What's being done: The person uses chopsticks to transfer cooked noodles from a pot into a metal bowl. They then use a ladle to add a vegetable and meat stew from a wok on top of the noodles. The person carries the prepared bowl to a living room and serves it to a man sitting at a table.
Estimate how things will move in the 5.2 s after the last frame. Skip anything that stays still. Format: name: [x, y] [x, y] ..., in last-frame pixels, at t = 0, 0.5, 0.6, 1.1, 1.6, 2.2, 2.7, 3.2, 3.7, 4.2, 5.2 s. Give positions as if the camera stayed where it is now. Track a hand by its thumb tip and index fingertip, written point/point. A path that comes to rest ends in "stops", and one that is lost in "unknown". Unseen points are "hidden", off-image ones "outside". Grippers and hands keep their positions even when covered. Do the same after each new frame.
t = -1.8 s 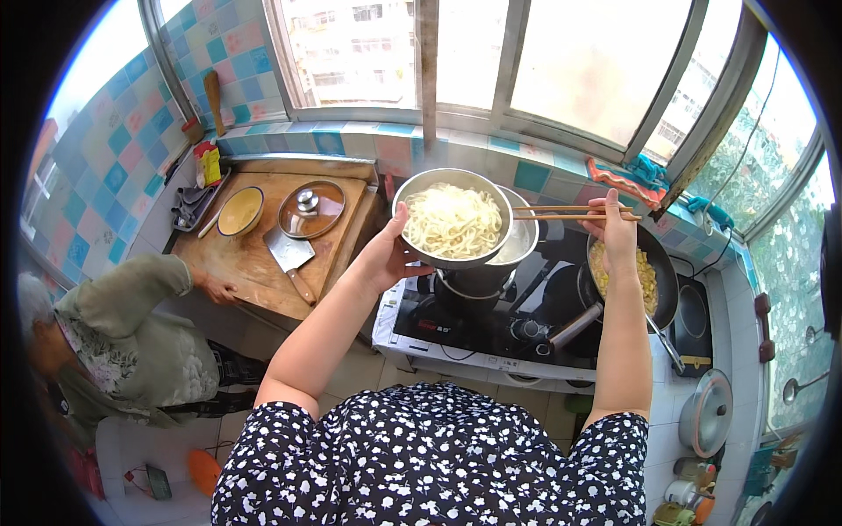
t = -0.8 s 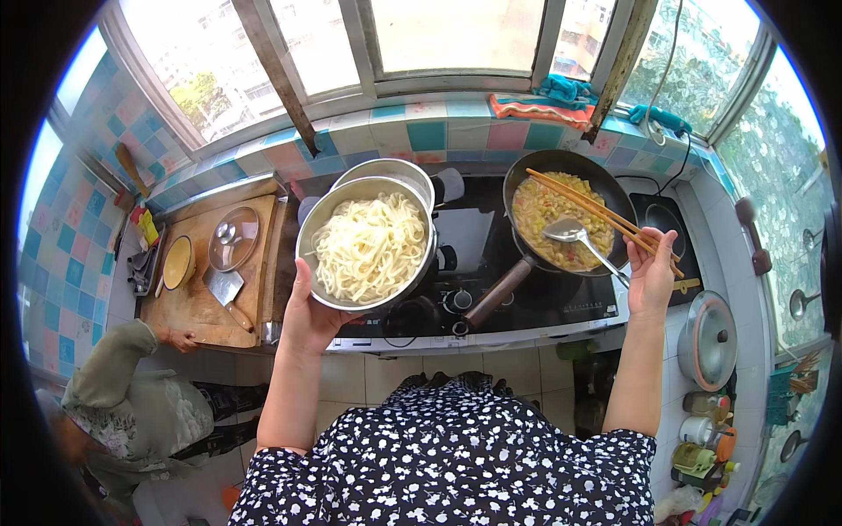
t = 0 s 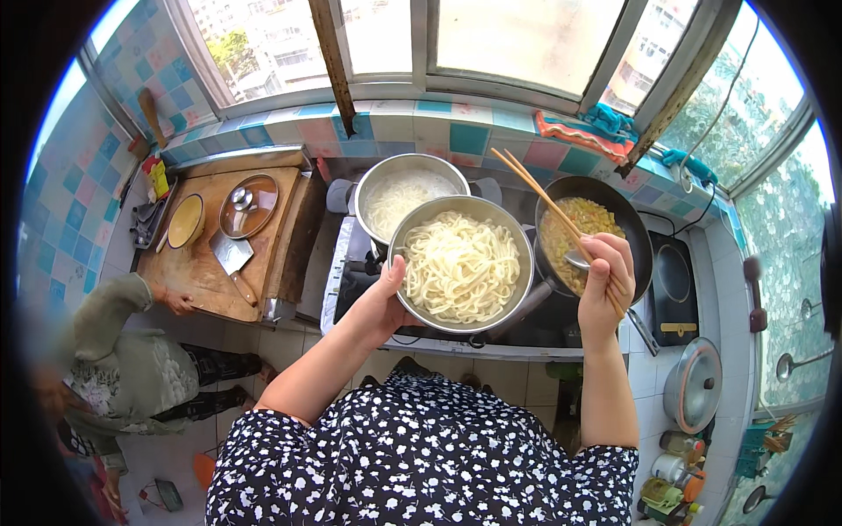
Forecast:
metal bowl of noodles: [460, 263] [337, 282] [336, 280] [379, 248] [448, 265] [539, 289] [586, 271] [597, 261] [566, 273] [560, 279] [590, 253]
brown wooden chopsticks: [550, 205] [452, 197] [452, 198] [468, 208] stops
long-handled metal spatula: [626, 310] [626, 310] [626, 310] [626, 310] [672, 271] [646, 261] [700, 256] [728, 271] [673, 262] [641, 256] [721, 268]
left hand: [392, 255]/[420, 257] [280, 316]/[315, 294] [278, 315]/[313, 292] [303, 261]/[341, 250] [377, 263]/[405, 258] [503, 317]/[503, 297] [562, 279]/[549, 271] [574, 267]/[561, 259] [543, 289]/[528, 273] [535, 298]/[524, 283] [567, 261]/[553, 257]
right hand: [584, 259]/[578, 241] [449, 234]/[456, 218] [455, 238]/[454, 219] [621, 341]/[643, 306] [694, 286]/[695, 291] [647, 268]/[639, 267] [695, 263]/[685, 259] [710, 284]/[710, 268] [672, 256]/[668, 252] [645, 262]/[637, 259] [706, 280]/[705, 266]

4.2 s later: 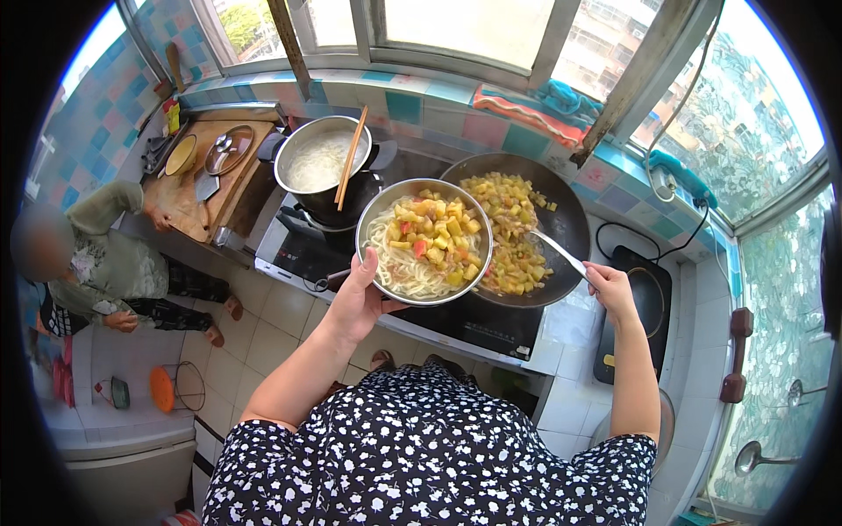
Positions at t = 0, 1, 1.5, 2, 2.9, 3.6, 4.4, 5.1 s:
metal bowl of noodles: [424, 242] [480, 226] [433, 236] [416, 240] [490, 217] [430, 227] [461, 233] [462, 238]
long-handled metal spatula: [550, 243] [587, 228] [569, 238] [542, 236] [553, 239] [556, 241] [585, 220] [602, 258]
left hand: [368, 245]/[390, 240] [431, 221]/[441, 224] [379, 239]/[396, 232] [362, 248]/[385, 239] [446, 209]/[453, 213] [373, 229]/[398, 223] [409, 232]/[429, 228] [409, 237]/[423, 229]
right hand: [587, 269]/[581, 265] [643, 295]/[645, 275] [608, 253]/[604, 250] [578, 258]/[572, 253] [628, 308]/[629, 286] [593, 260]/[587, 258] [638, 261]/[629, 252] [637, 280]/[634, 272]

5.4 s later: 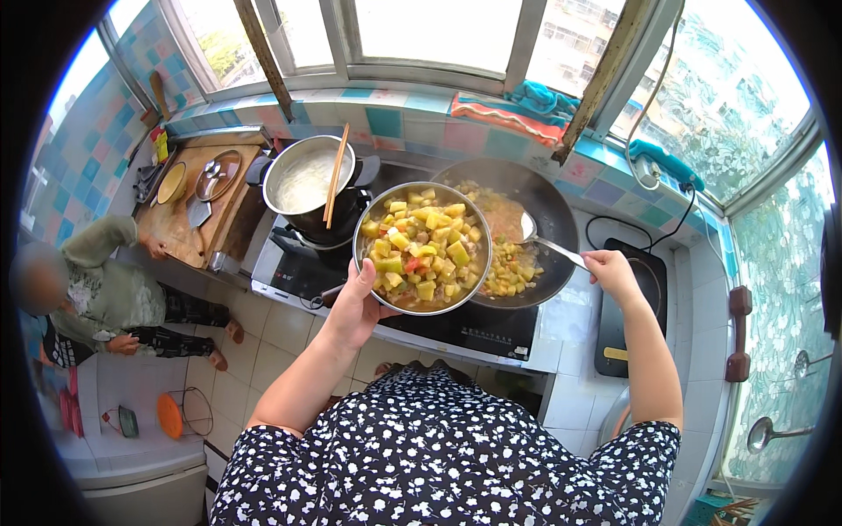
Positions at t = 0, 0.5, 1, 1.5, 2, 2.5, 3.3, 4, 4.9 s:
metal bowl of noodles: [422, 247] [416, 248] [453, 234] [479, 228] [430, 243] [409, 256] [464, 233] [453, 241] [566, 365]
long-handled metal spatula: [549, 245] [535, 232] [560, 209] [554, 230] [565, 251] [514, 229] [545, 235] [556, 264] [537, 270]
left hand: [367, 258]/[386, 245] [364, 258]/[383, 246] [404, 235]/[422, 231] [434, 225]/[442, 227] [383, 250]/[395, 242] [354, 268]/[373, 255] [417, 234]/[428, 234] [402, 240]/[420, 236] [525, 341]/[543, 342]
right hand: [587, 259]/[583, 258] [578, 256]/[572, 252] [629, 252]/[619, 243] [626, 304]/[627, 279] [603, 263]/[600, 262] [548, 245]/[542, 241] [618, 283]/[610, 270] [592, 299]/[587, 291] [686, 509]/[684, 505]

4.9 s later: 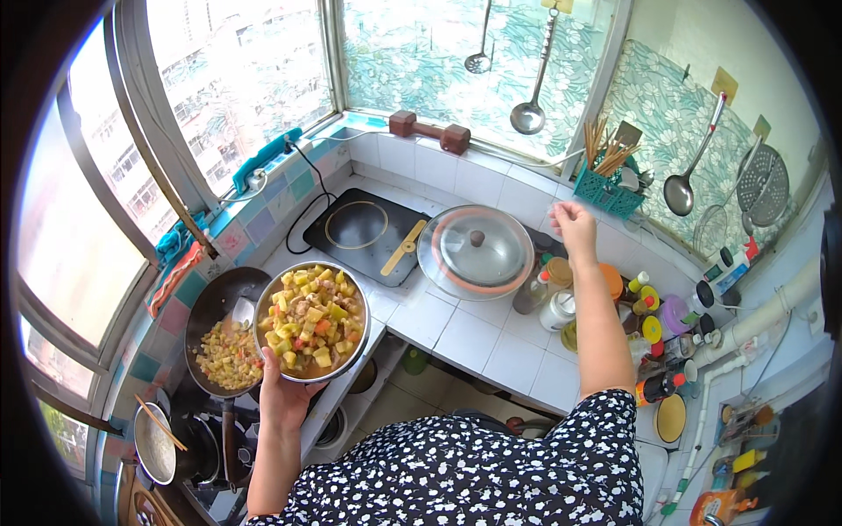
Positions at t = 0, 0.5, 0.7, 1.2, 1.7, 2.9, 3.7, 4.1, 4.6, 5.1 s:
metal bowl of noodles: [312, 321] [415, 279] [421, 280] [420, 279] [419, 281] [339, 372] outside outside hidden hidden
light bamboo chopsticks: hidden hidden hidden hidden [595, 131] [503, 343] [254, 364] outside hidden hidden
left hand: [265, 348]/[294, 333] [365, 299]/[390, 289] [374, 300]/[397, 291] [378, 303]/[393, 294] [379, 306]/[391, 297] [296, 419]/[310, 392] outside outside unknown
right hand: [555, 206]/[552, 208] [617, 173]/[616, 169] [616, 164]/[617, 159] [597, 136]/[603, 133] [601, 115]/[601, 117] [484, 249]/[476, 245] [236, 343]/[235, 357] [172, 525]/[176, 521] unknown

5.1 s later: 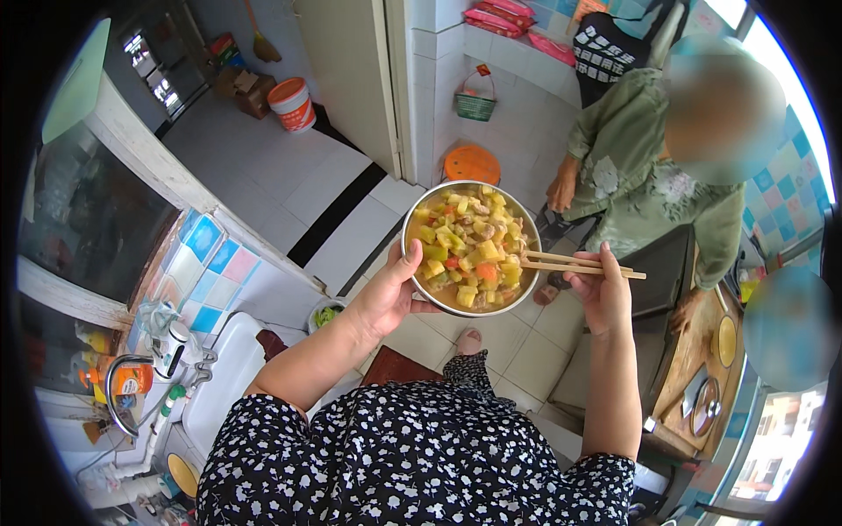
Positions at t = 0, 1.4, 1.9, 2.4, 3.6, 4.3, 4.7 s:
metal bowl of noodles: [471, 249] [258, 65] [197, 72] [169, 85] [154, 79] [160, 64] [166, 55]
light bamboo chopsticks: [581, 266] [277, 10] [201, 41] [173, 59] [161, 60] [159, 55] [166, 43]
left hand: [415, 241]/[429, 240] [235, 73]/[246, 82] [182, 79]/[193, 89] [156, 92]/[166, 99] [145, 84]/[151, 87] [154, 68]/[158, 70] [159, 59]/[163, 61]
right hand: [607, 244]/[580, 256] outside/[278, 3] [197, 37]/[200, 40] [171, 54]/[173, 56] [159, 57]/[161, 60] [158, 53]/[159, 54] [166, 41]/[167, 42]

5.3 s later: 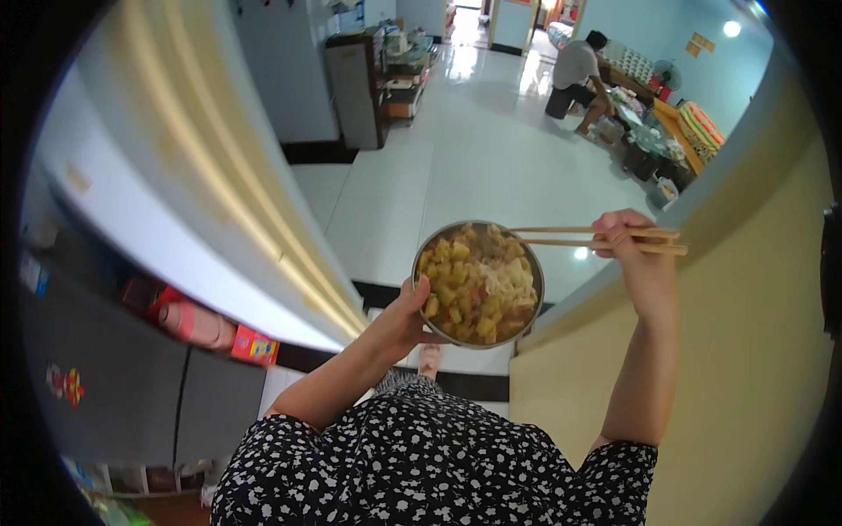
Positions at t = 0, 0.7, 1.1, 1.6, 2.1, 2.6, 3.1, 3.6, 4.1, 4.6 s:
metal bowl of noodles: [478, 284] [575, 110] [592, 85] [616, 82] [633, 80] [638, 75] [640, 75] [640, 74] [636, 72] [634, 69]
light bamboo chopsticks: [599, 239] [605, 82] [641, 80] [644, 94] [655, 82] [652, 65] [655, 67] [660, 70] [653, 75] [650, 75]
left hand: [423, 274]/[446, 274] [553, 93]/[556, 110] [577, 72]/[579, 84] [605, 70]/[604, 81] [624, 69]/[625, 79] [629, 66]/[629, 74] [633, 67]/[632, 74] [634, 68]/[633, 74] [630, 65]/[628, 71] [628, 63]/[626, 69]
right hand: [604, 213]/[597, 227] [604, 75]/[604, 83] [644, 73]/[642, 78] [646, 90]/[642, 93] [658, 80]/[654, 81] [653, 65]/[653, 66] [655, 66]/[655, 68] [663, 68]/[662, 70] [656, 72]/[654, 75] [651, 72]/[648, 75]

